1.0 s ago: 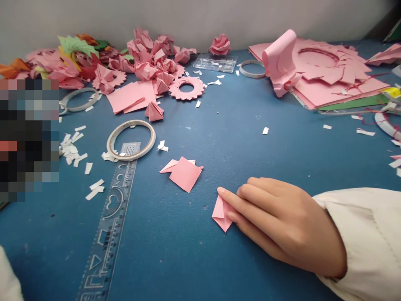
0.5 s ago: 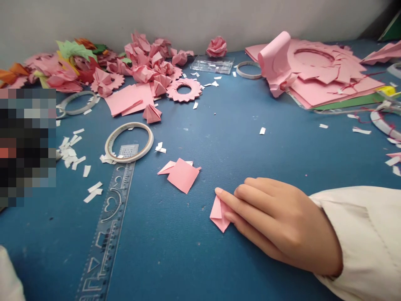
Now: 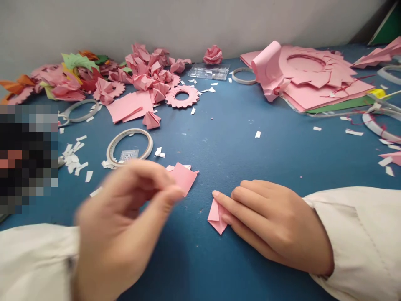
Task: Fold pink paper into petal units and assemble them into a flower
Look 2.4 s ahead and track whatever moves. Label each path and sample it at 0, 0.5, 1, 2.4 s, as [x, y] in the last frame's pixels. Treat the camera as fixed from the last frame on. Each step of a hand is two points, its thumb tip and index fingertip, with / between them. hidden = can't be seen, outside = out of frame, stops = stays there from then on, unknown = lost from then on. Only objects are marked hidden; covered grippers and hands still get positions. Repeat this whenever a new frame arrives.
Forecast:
small folded pink paper petal: [217, 217] [220, 217] [228, 224] [218, 232]
left hand: [195, 251]/[189, 229] [214, 206]/[203, 227] [207, 211]/[204, 242] [226, 224]/[212, 251]
right hand: [225, 206]/[212, 199] [224, 198]/[231, 219] [226, 215]/[232, 242] [226, 255]/[221, 219]

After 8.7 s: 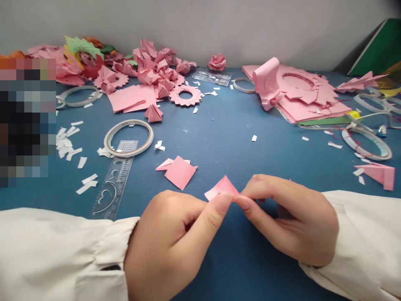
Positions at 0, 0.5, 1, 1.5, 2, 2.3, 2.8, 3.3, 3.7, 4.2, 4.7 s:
small folded pink paper petal: [222, 189] [225, 194] [221, 199] [221, 213] [217, 211] [216, 224] [217, 225] [217, 228] [218, 229] [222, 211] [216, 200]
left hand: [233, 194]/[185, 247] [230, 197]/[204, 238] [207, 204]/[184, 223] [198, 209]/[176, 216] [218, 180]/[211, 186] [221, 193]/[218, 193] [218, 196]/[215, 201] [217, 194]/[215, 200] [213, 186]/[212, 198] [227, 175]/[197, 217] [204, 178]/[214, 195]
right hand: [234, 192]/[239, 214] [223, 213]/[222, 224] [232, 197]/[215, 171] [226, 206]/[214, 195] [225, 214]/[221, 209] [226, 221]/[220, 220] [226, 225]/[219, 221] [227, 225]/[218, 225] [228, 226]/[219, 224] [228, 214]/[223, 214] [224, 210]/[222, 203]

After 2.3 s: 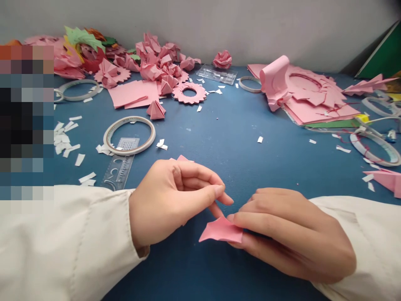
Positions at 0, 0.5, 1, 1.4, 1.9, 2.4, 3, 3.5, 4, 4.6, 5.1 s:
small folded pink paper petal: [222, 231] [222, 232] [223, 235] [223, 236] [229, 218] [222, 205] [218, 205] [221, 197] [231, 209] [228, 215] [228, 221]
left hand: [228, 197]/[225, 198] [225, 200]/[222, 206] [224, 198]/[222, 205] [219, 189]/[218, 203] [237, 179]/[202, 223] [210, 181]/[219, 199] [196, 178]/[223, 186] [201, 176]/[218, 184] [231, 199]/[229, 209] [229, 207]/[227, 223] [227, 211]/[220, 232]
right hand: [233, 228]/[226, 226] [233, 232]/[225, 228] [233, 231]/[224, 232] [235, 232]/[225, 230] [235, 220]/[229, 219] [232, 217]/[228, 208] [230, 205]/[221, 194] [232, 199]/[223, 202] [237, 202]/[219, 190] [235, 215]/[225, 211] [230, 213]/[218, 210]

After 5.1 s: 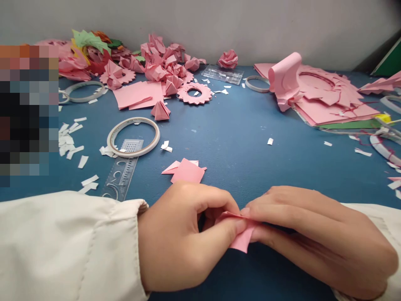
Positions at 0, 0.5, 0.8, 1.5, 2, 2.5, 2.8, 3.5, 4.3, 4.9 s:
small folded pink paper petal: [242, 233] [240, 236] [240, 233] [243, 228] [250, 206] [248, 211] [248, 212] [252, 197] [237, 205] [235, 211]
left hand: [240, 222]/[233, 246] [245, 217]/[223, 243] [237, 212]/[228, 246] [234, 205]/[231, 242] [226, 203]/[228, 211] [227, 196]/[235, 195] [246, 209]/[244, 192] [213, 181]/[223, 202] [205, 198]/[215, 216] [214, 197]/[222, 214]
right hand: [243, 224]/[230, 220] [245, 219]/[232, 218] [251, 218]/[234, 218] [244, 222]/[237, 214] [257, 193]/[250, 208] [252, 192]/[247, 211] [251, 193]/[245, 213] [250, 191]/[252, 206] [246, 195]/[240, 212] [246, 202]/[235, 216]

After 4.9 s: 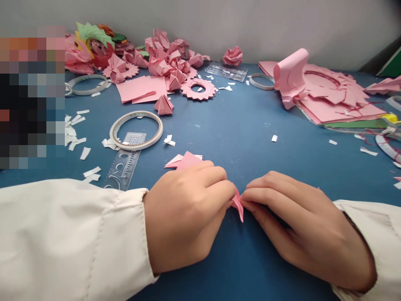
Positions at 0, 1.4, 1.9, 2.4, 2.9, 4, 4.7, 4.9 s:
small folded pink paper petal: [238, 204] [241, 211] [238, 201] [239, 200] [246, 192] [237, 207] stops
left hand: [217, 190]/[225, 207] [221, 195]/[226, 215] [213, 191]/[213, 210] [229, 196]/[213, 206] [216, 184]/[222, 201] [225, 192]/[226, 210] [251, 202]/[246, 199] [249, 200]/[243, 203]
right hand: [249, 195]/[238, 209] [250, 193]/[240, 209] [251, 192]/[248, 214] [259, 194]/[252, 212] [259, 182]/[258, 202] [248, 195]/[236, 208] [246, 195]/[236, 209] [241, 196]/[236, 211]

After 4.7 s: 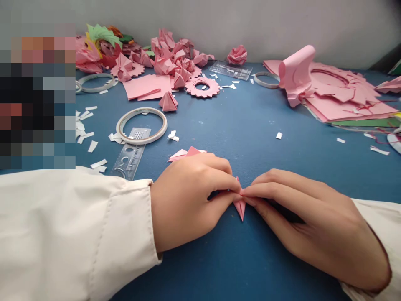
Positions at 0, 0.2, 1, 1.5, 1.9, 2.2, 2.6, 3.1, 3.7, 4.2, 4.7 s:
small folded pink paper petal: [240, 202] [240, 201] [238, 202] [246, 214] [244, 214] [244, 212] [247, 216] stops
left hand: [254, 197]/[249, 193] [252, 194]/[246, 197] [231, 180]/[236, 206] [230, 183]/[238, 210] [226, 180]/[238, 200] [219, 180]/[240, 191] [227, 179]/[245, 190] [235, 173]/[245, 204] [235, 173]/[243, 207] [235, 170]/[244, 201] [226, 188]/[252, 188]
right hand: [249, 187]/[239, 202] [244, 188]/[239, 204] [248, 192]/[247, 212] [250, 195]/[232, 199] [245, 192]/[243, 213] [247, 193]/[243, 210] [250, 196]/[254, 216] [251, 198]/[252, 216] [249, 197]/[251, 216] [247, 197]/[249, 216] [249, 196]/[253, 217]

